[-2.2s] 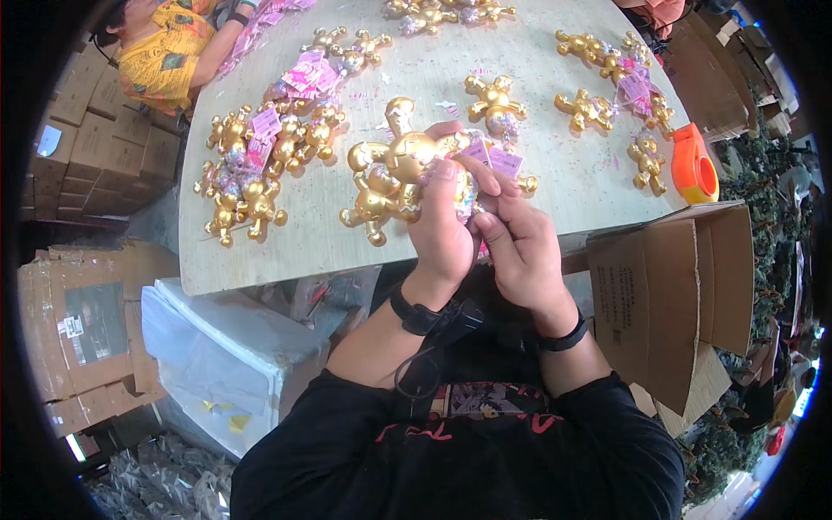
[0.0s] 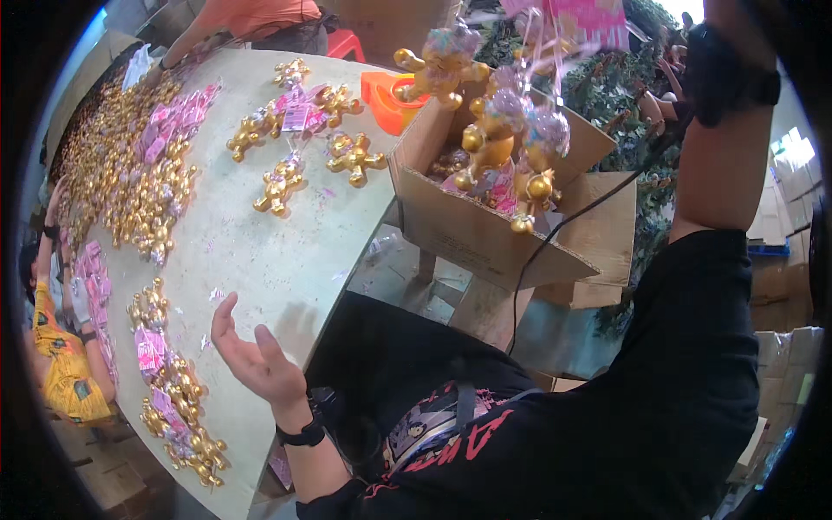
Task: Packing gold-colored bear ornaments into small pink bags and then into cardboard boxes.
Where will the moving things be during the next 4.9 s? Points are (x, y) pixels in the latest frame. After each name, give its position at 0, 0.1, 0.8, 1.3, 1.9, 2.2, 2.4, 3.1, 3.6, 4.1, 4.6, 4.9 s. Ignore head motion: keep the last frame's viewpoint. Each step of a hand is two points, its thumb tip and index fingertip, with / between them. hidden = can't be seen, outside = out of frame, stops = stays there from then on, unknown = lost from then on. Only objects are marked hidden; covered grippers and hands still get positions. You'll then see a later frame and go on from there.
bunch of gold bear ornaments with pink tags: (160, 357) (160, 357) (160, 357) (142, 413) (72, 356) (490, 103) (523, 157) hidden hidden hidden hidden hidden
cardboard packing box: (501, 195) (501, 195) (501, 195) (501, 195) (501, 195) (501, 195) (501, 195) (477, 232) (481, 235) stops
left hand: (256, 327)/(229, 301) (227, 365)/(199, 345) (165, 414)/(137, 414) (153, 387)/(135, 392) unknown

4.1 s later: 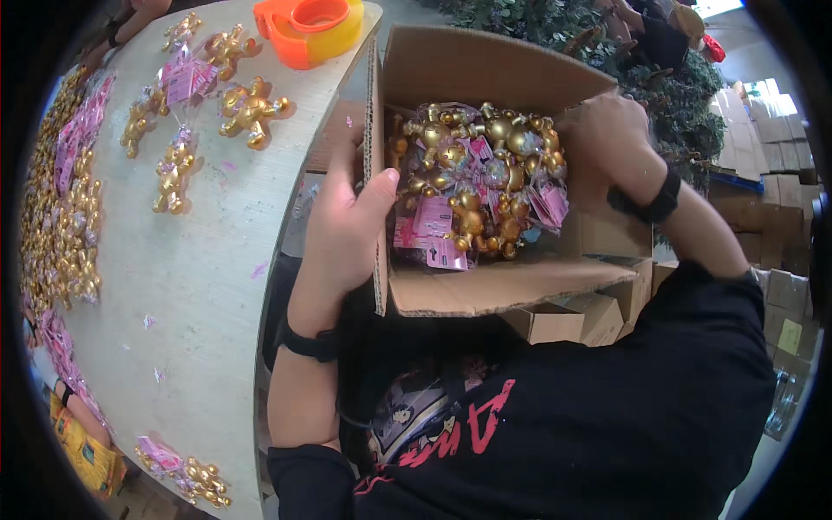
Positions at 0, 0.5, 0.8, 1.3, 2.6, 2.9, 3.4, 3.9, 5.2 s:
cardboard packing box: (487, 182) (486, 178) (481, 175) (487, 175) (490, 171) (483, 174) (466, 170) (474, 188) (483, 165)
left hand: (393, 169)/(378, 119) (406, 166)/(391, 123) (399, 161)/(386, 126) (396, 163)/(387, 139) (470, 229)/(444, 143) (462, 230)/(458, 167) (423, 233)/(416, 186) (375, 258)/(402, 252) (417, 202)/(383, 174)
right hand: (572, 126)/(594, 112) (509, 214)/(538, 154) (513, 182)/(558, 119) (508, 196)/(513, 120) (516, 159)/(530, 166) (511, 154)/(525, 159) (552, 187)/(536, 204) (565, 200)/(550, 204) (573, 185)/(553, 187)

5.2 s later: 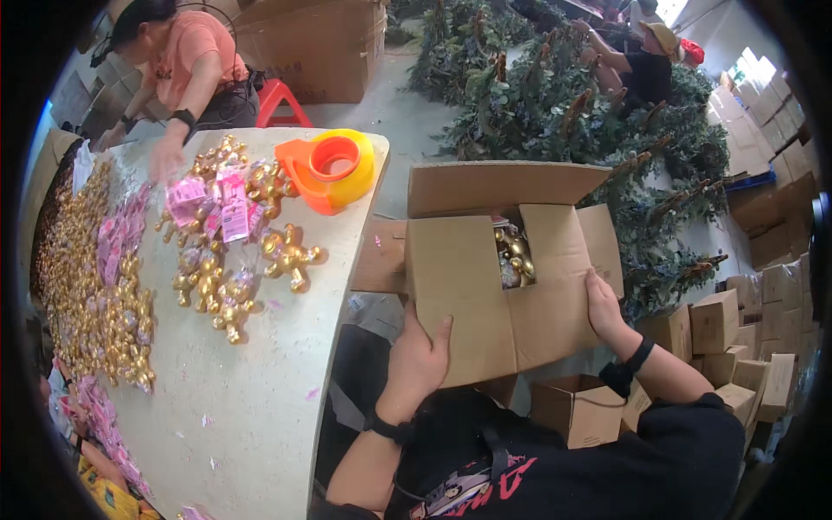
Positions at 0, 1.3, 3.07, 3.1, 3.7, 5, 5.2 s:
cardboard packing box: (501, 279) (501, 280) (513, 346) (514, 351) (495, 318) (494, 300) (494, 297)
left hand: (446, 323)/(413, 298) (486, 289)/(441, 217) (471, 364)/(504, 258) (470, 366)/(505, 260) (468, 317)/(461, 221) (434, 267)/(406, 256) (432, 270)/(406, 260)
right hand: (590, 271)/(573, 275) (522, 288)/(546, 227) (532, 393)/(579, 312) (532, 397)/(581, 318) (532, 334)/(546, 244) unknown

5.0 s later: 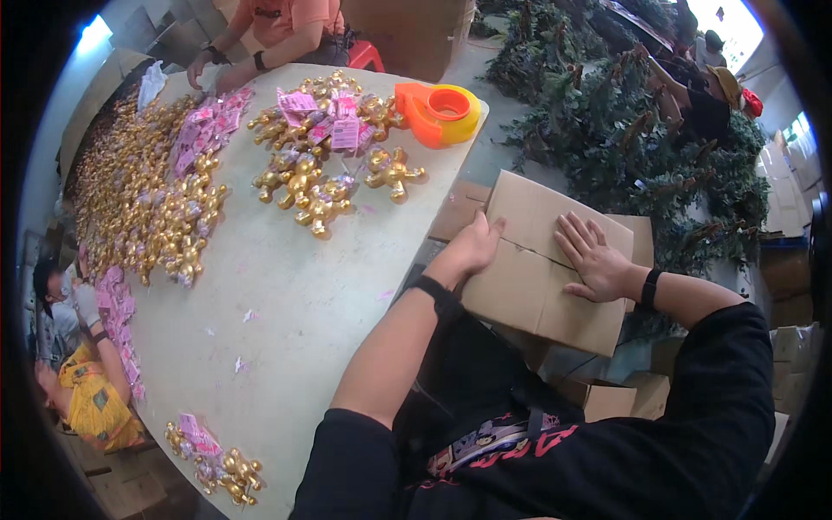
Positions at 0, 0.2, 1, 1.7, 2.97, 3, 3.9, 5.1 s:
orange tape dispenser with yellow roll: (438, 113) (438, 113) (540, 142) (589, 258) (577, 253) (575, 252) (574, 252) (677, 296)
left hand: (503, 220)/(476, 211) (501, 222)/(475, 214) (496, 226)/(474, 206) (503, 224)/(484, 186) (474, 217)/(473, 226) (471, 215)/(469, 225) (488, 217)/(472, 213) (495, 209)/(470, 236)

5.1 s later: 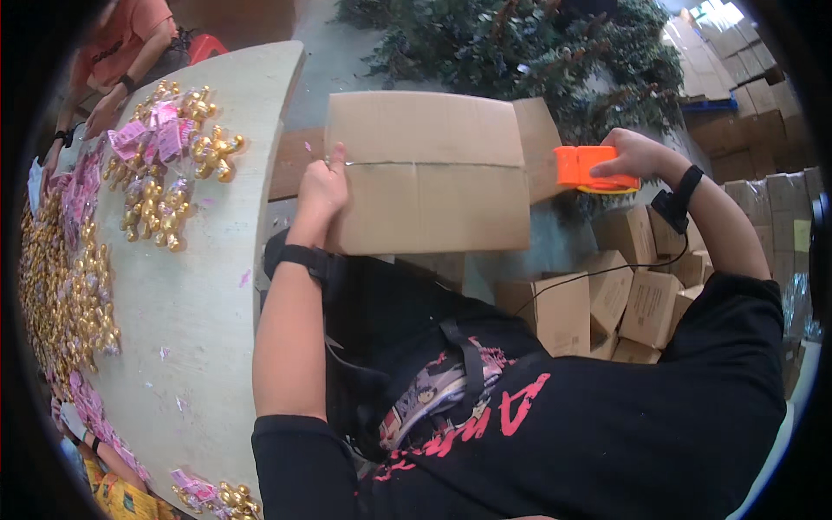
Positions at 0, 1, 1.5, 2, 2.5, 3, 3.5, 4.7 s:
cardboard packing box: (429, 173) (425, 177) (401, 152) (405, 158) (403, 157) (404, 157) (404, 157) (409, 153)
orange tape dispenser with yellow roll: (594, 170) (556, 179) (473, 59) (428, 47) (418, 47) (477, 259) (537, 265) (489, 272)
left hand: (345, 142)/(334, 179) (347, 155)/(341, 187) (379, 202)/(395, 206) (457, 162)/(421, 103) (420, 259)/(414, 197) (427, 263)/(439, 246) (314, 226)/(327, 236) (298, 191)/(294, 174)
right hand: (593, 173)/(612, 171) (532, 169)/(545, 173) (459, 62)/(489, 68) (414, 61)/(437, 54) (421, 53)/(438, 49) (496, 271)/(500, 253) (545, 278)/(547, 269) (464, 267)/(458, 256)

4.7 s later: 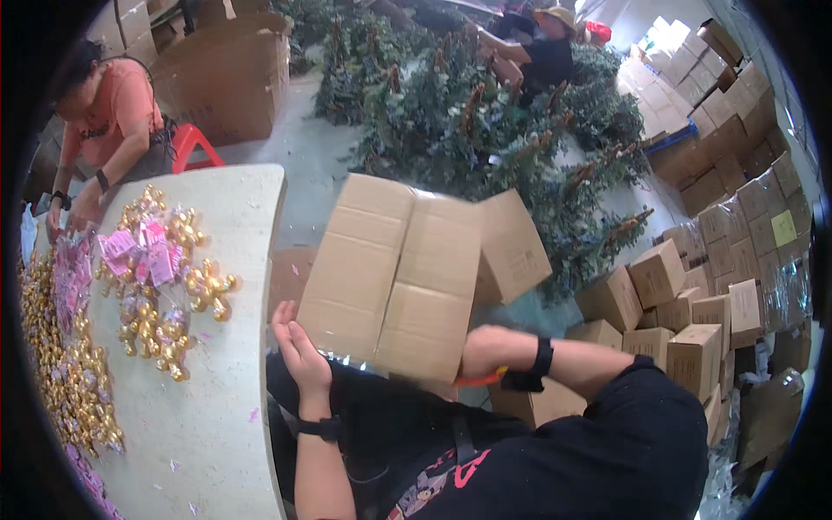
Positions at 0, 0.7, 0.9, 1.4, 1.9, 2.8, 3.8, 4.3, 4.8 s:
cardboard packing box: (394, 279) (401, 275) (401, 282) (408, 267) (408, 273) (387, 270) (372, 281) stops
orange tape dispenser with yellow roll: (481, 377) (436, 378) (450, 400) (472, 151) (502, 209) (515, 261) (457, 400) (522, 358) (509, 331)
left hand: (292, 323)/(285, 302) (352, 333)/(309, 304) (338, 313)/(305, 276) (341, 284)/(333, 277) (305, 255)/(288, 247) (378, 326)/(322, 284) (397, 408)/(406, 384) (298, 368)/(309, 368) (289, 348)/(291, 347)
right hand: (456, 377)/(449, 365) (419, 400)/(440, 382) (451, 406)/(468, 380) (463, 175)/(482, 153) (492, 219)/(503, 216) (497, 262)/(509, 274) (478, 422)/(473, 385) (534, 370)/(543, 354) (498, 314)/(511, 321)

